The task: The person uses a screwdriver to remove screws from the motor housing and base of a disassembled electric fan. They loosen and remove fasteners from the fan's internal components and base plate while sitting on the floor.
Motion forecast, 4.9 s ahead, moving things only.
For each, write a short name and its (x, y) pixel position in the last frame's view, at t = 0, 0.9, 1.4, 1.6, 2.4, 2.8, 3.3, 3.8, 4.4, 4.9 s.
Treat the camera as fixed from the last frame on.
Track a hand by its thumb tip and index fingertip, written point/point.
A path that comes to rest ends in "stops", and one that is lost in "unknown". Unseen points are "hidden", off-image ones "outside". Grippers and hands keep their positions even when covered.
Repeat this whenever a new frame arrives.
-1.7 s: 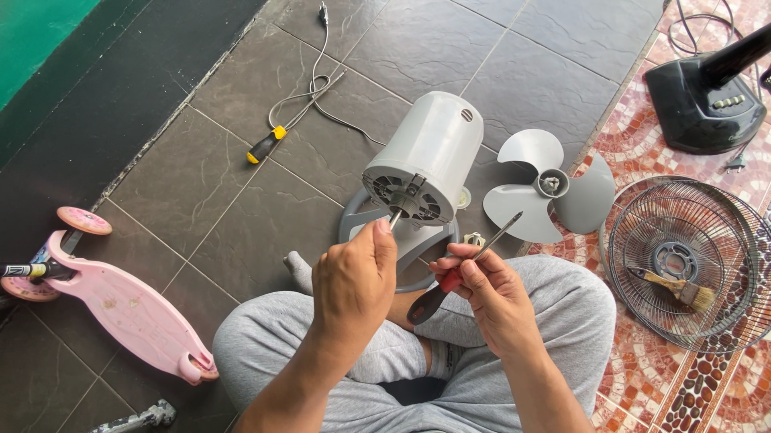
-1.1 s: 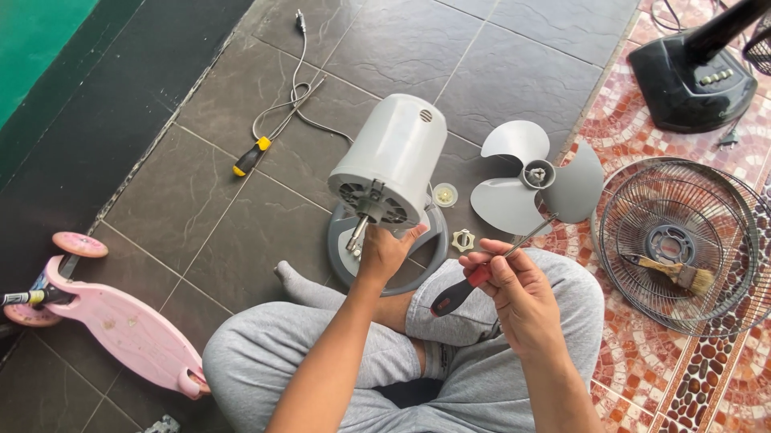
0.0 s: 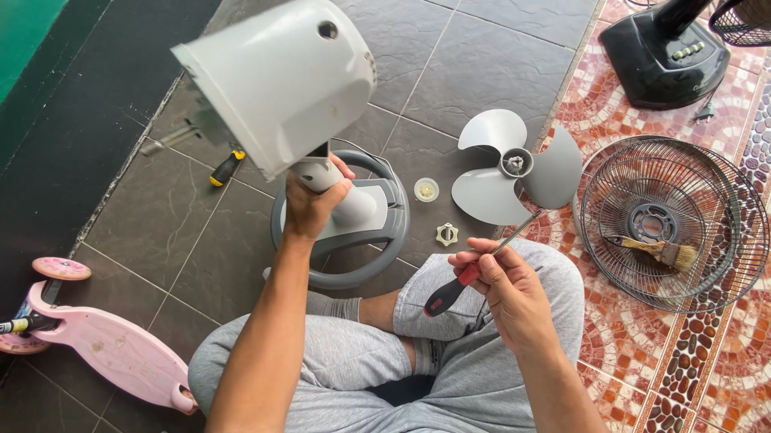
grey electric fan body with round base: (308, 144) (340, 208) (374, 238) (379, 241) (386, 257) (389, 260) (402, 269) (389, 269) stops
red and black screwdriver: (470, 274) (472, 293) (485, 328) (479, 333) (478, 329) (496, 319) (505, 315) (509, 319) (511, 318) (505, 315)
left hand: (345, 186)/(340, 180) (304, 150)/(328, 161) (313, 149)/(336, 164) (316, 151)/(339, 166) (355, 171)/(377, 196) (351, 179)/(378, 197) (403, 235)/(438, 239) (354, 177)/(382, 199) (310, 228)/(323, 221) (448, 313)/(479, 304)
right hand: (491, 258)/(472, 244) (492, 270)/(466, 255) (481, 305)/(452, 286) (471, 330)/(449, 288) (480, 348)/(475, 295) (487, 343)/(486, 302) (498, 334)/(495, 294) (509, 341)/(511, 306) (514, 340)/(512, 306) (511, 344)/(505, 301)

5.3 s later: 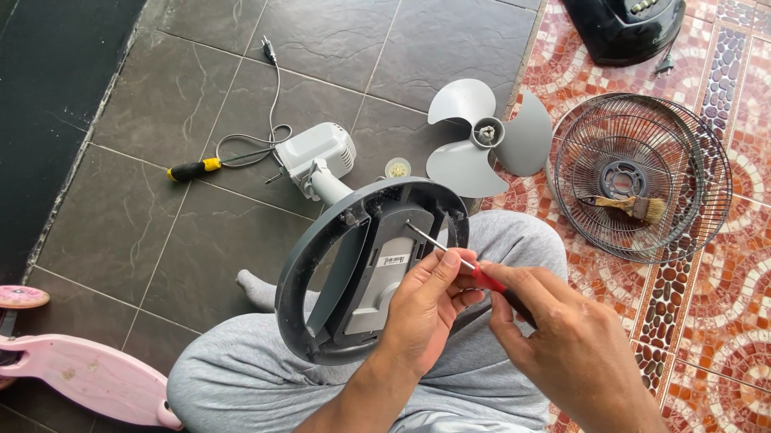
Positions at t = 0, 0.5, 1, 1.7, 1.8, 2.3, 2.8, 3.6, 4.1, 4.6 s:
red and black screwdriver: (485, 278) (486, 278) (486, 280) (483, 277) (484, 275) (485, 274) (482, 281) (497, 263) (495, 256) (475, 274)
left hand: (446, 254)/(471, 257) (447, 252)/(472, 259) (448, 253)/(473, 260) (437, 248)/(462, 251) (440, 248)/(465, 249) (360, 195)/(361, 170) (366, 218)/(377, 196) (370, 210)/(374, 192) stops
right hand: (494, 303)/(483, 262) (488, 302)/(483, 263) (493, 305)/(481, 265) (500, 320)/(523, 282) (500, 320)/(524, 288) (501, 309)/(513, 276) (498, 339)/(490, 306) (519, 320)/(529, 273) (531, 302)/(551, 266) (516, 342)/(506, 353)

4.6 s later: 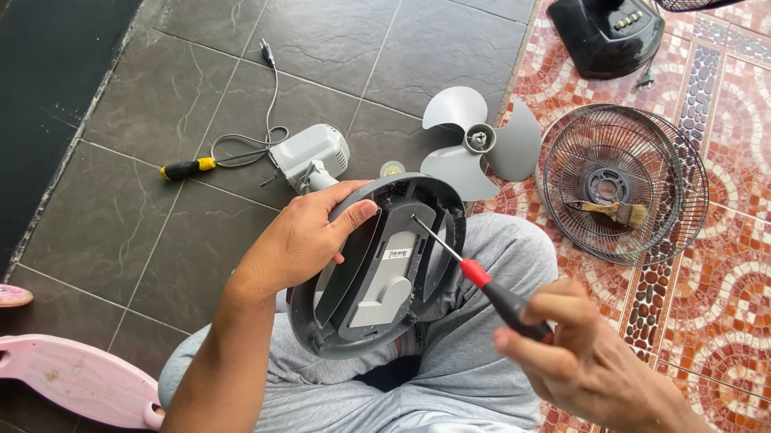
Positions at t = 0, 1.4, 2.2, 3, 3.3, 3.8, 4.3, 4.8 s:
red and black screwdriver: (476, 273) (495, 260) (484, 262) (471, 275) (470, 277) (472, 287) (475, 280) (485, 264)
left hand: (375, 203)/(377, 191) (369, 207)/(370, 187) (371, 205)/(371, 186) (447, 274)/(452, 269) (432, 249)/(454, 256) (429, 254)/(450, 261) (433, 245)/(452, 247) (431, 241)/(450, 246)
right hand: (514, 339)/(507, 348) (509, 284)/(539, 250) (488, 287)/(493, 254) (519, 301)/(485, 259) (509, 307)/(479, 264) (498, 352)/(544, 319) (496, 348)/(522, 317) (530, 329)/(562, 286)

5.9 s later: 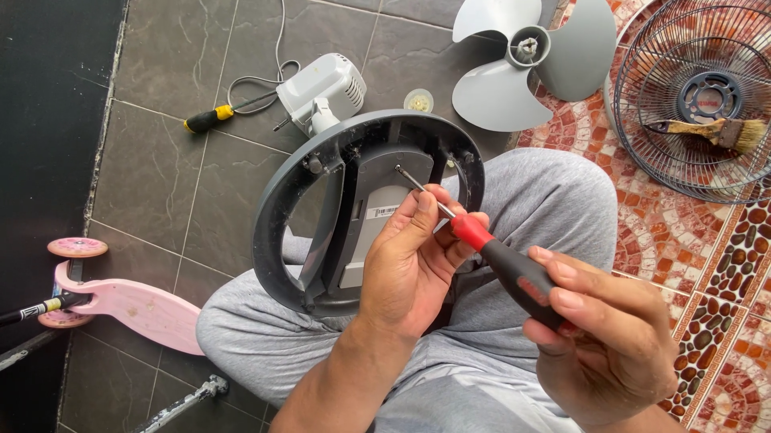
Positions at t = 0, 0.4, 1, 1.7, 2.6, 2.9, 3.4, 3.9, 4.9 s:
red and black screwdriver: (473, 233) (477, 233) (484, 235) (470, 241) (451, 253) (448, 256) (458, 276) (480, 281) (443, 267)
left hand: (419, 197)/(443, 199) (425, 201)/(448, 201) (428, 205)/(448, 206) (420, 208)/(438, 197) (414, 213)/(433, 206) (420, 209)/(433, 209) (427, 208)/(442, 213) (439, 210)/(456, 214) (424, 203)/(448, 188)
right hand: (529, 317)/(565, 289) (552, 309)/(578, 270) (554, 321)/(593, 280) (533, 334)/(575, 306) (477, 365)/(527, 348) (508, 362)/(516, 353) (537, 348)/(531, 330) (585, 347)/(570, 330) (508, 391)/(482, 374)

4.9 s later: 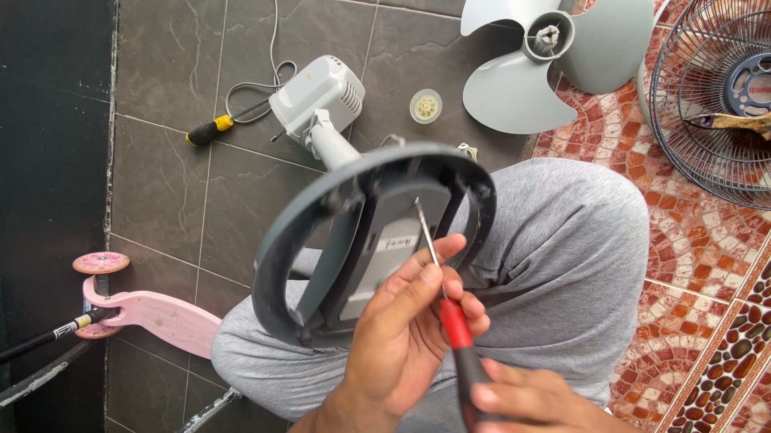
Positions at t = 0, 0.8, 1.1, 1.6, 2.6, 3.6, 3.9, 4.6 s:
red and black screwdriver: (455, 325) (483, 317) (484, 306) (492, 300) (495, 281) (471, 319) (458, 320) (474, 309)
left hand: (429, 271)/(457, 247) (435, 264)/(451, 260) (432, 257)/(443, 250) (431, 260)/(444, 255) (434, 249)/(447, 236) (434, 273)/(454, 269) (427, 262)/(449, 251) (436, 263)/(455, 242)
right hand: outside/(501, 431) (570, 396)/(591, 390) (596, 421)/(583, 414) (571, 390)/(601, 392) (578, 373)/(627, 340) (542, 417)/outside outside (503, 408)/outside

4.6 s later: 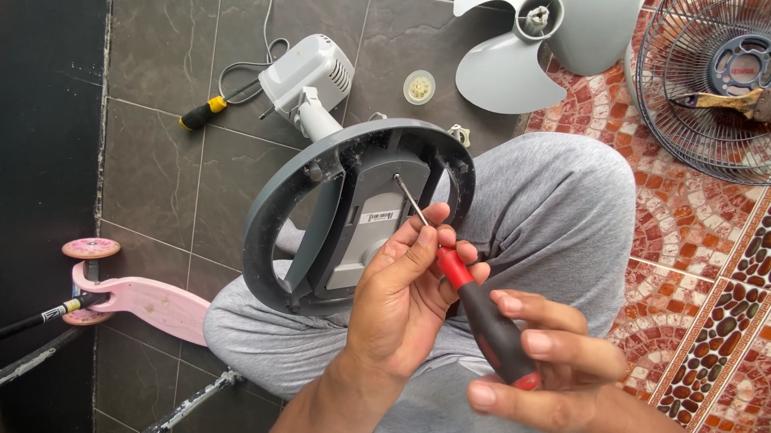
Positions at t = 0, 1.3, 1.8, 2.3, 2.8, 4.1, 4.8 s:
red and black screwdriver: (458, 272) (479, 244) (483, 256) (456, 279) (445, 281) stops
left hand: (423, 231)/(442, 213) (423, 216)/(447, 211) (438, 228)/(465, 212) (421, 240)/(438, 228) (416, 234)/(436, 215) (406, 229)/(426, 207) (404, 228)/(424, 212)
right hand: (483, 364)/(482, 381) (555, 329)/(605, 302) (510, 316)/(536, 303) (468, 373)/(539, 367) (458, 390)/(483, 386) (448, 402)/(458, 405) (514, 403)/(535, 402)

